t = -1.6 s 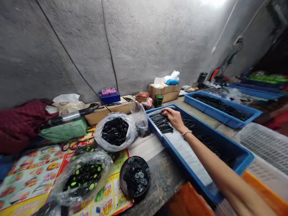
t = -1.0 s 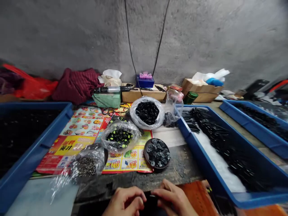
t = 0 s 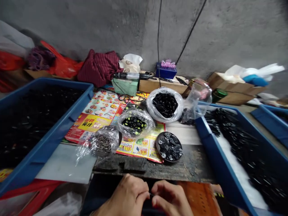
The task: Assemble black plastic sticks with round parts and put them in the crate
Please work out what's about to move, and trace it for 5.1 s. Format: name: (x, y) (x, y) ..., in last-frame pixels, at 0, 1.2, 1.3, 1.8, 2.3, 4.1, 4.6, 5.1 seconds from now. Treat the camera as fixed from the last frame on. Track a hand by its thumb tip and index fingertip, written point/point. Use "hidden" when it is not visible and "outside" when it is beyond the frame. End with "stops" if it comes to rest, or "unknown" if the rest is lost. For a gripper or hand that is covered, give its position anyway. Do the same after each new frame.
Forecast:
black plastic stick: (151, 195) (179, 191) (178, 192) (174, 190) (173, 188) hidden hidden (146, 193)
left hand: (144, 193)/(143, 205) (160, 155)/(166, 158) (159, 154)/(166, 156) (162, 153)/(164, 157) (167, 164)/(171, 167) outside/(15, 166) (6, 163)/(16, 159) (92, 159)/(89, 157)
right hand: (149, 200)/(152, 199) (178, 191)/(172, 196) (176, 192)/(171, 198) (172, 192)/(167, 197) (174, 187)/(163, 182) unknown

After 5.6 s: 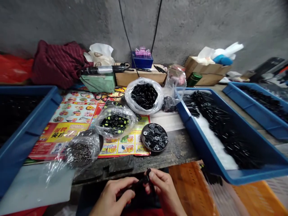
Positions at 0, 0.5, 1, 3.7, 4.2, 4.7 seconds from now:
small black oval plastic part: hidden hidden hidden (140, 116) (144, 155) (144, 176)
left hand: (134, 192)/(139, 183) (142, 190)/(139, 187) (139, 193)/(143, 185) (137, 118)/(143, 117) (141, 156)/(150, 157) (139, 175)/(146, 177)

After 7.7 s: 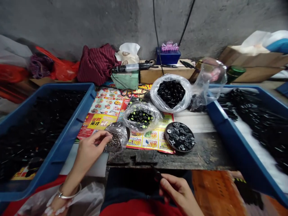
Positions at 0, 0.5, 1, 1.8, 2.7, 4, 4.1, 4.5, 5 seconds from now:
black plastic stick: (160, 179) (159, 175) (161, 179) (162, 181) (161, 181) (159, 179) (157, 179) (139, 168) (137, 165)
left hand: (112, 137)/(111, 137) (152, 176)/(153, 178) (154, 177)/(153, 181) (153, 178)/(156, 176) (155, 181)/(159, 170) (156, 177)/(156, 176) (156, 178)/(156, 182) (140, 163)/(143, 161) (140, 168)/(139, 159)
right hand: (160, 179)/(156, 189) (161, 180)/(154, 179) (163, 185)/(156, 174) (163, 186)/(156, 177) (162, 187)/(155, 187) (159, 184)/(154, 194) (157, 186)/(152, 193) (158, 150)/(152, 149) (142, 118)/(140, 121)

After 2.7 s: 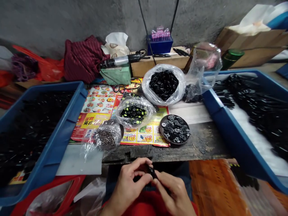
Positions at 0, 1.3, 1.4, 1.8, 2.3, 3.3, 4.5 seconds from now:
black plastic stick: (154, 175) (152, 174) (151, 174) (130, 165) (129, 162) (142, 148) (148, 152)
left hand: (148, 176)/(152, 165) (150, 172)/(150, 171) (149, 173)/(150, 177) (130, 161)/(135, 158) (131, 166)/(132, 156) (144, 149)/(140, 144) (148, 154)/(147, 149)
right hand: (155, 181)/(149, 182) (152, 179)/(148, 188) (150, 181)/(146, 187) (148, 146)/(144, 145) (135, 115)/(133, 117) (140, 175)/(137, 172) (149, 169)/(147, 167)

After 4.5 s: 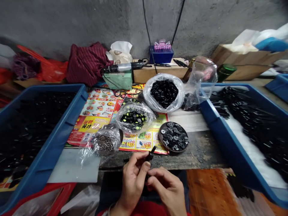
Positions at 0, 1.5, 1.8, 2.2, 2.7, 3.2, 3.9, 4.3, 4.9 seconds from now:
black plastic stick: (148, 159) (158, 172) (159, 172) stops
round black knob with green dot: (148, 179) (160, 171) (160, 171) stops
left hand: (148, 162)/(148, 156) (156, 174)/(158, 169) (156, 175)/(158, 172) (157, 175)/(159, 171) (157, 174)/(159, 173) (159, 177)/(161, 176) stops
right hand: (149, 177)/(147, 176) (158, 175)/(157, 172) (160, 175)/(158, 173) (161, 173)/(160, 172) (161, 174)/(160, 170) (162, 172)/(165, 179) (164, 168)/(164, 173) (161, 175)/(162, 175) (163, 170)/(164, 173)

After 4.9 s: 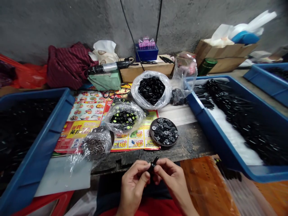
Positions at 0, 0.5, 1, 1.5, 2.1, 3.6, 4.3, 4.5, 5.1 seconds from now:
black plastic stick: (152, 169) (153, 170) (153, 169) (153, 169) (157, 168) (159, 176) (159, 176) (159, 177) (159, 171)
round black knob with green dot: (153, 167) (154, 168) (154, 167) (154, 167) (159, 166) (161, 174) (161, 173) (162, 174) (162, 165)
left hand: (150, 173)/(152, 171) (151, 172)/(152, 170) (151, 174)/(152, 169) (152, 173)/(152, 168) (157, 173)/(156, 169) (159, 181)/(160, 179) (159, 180)/(159, 177) (159, 182)/(160, 179) (157, 180)/(158, 172)
right hand: (154, 166)/(155, 169) (154, 172)/(154, 169) (156, 165)/(156, 168) (154, 169)/(153, 173) (159, 165)/(158, 161) (159, 176)/(164, 193) (161, 177)/(164, 183) (162, 177)/(165, 188) (161, 173)/(159, 168)

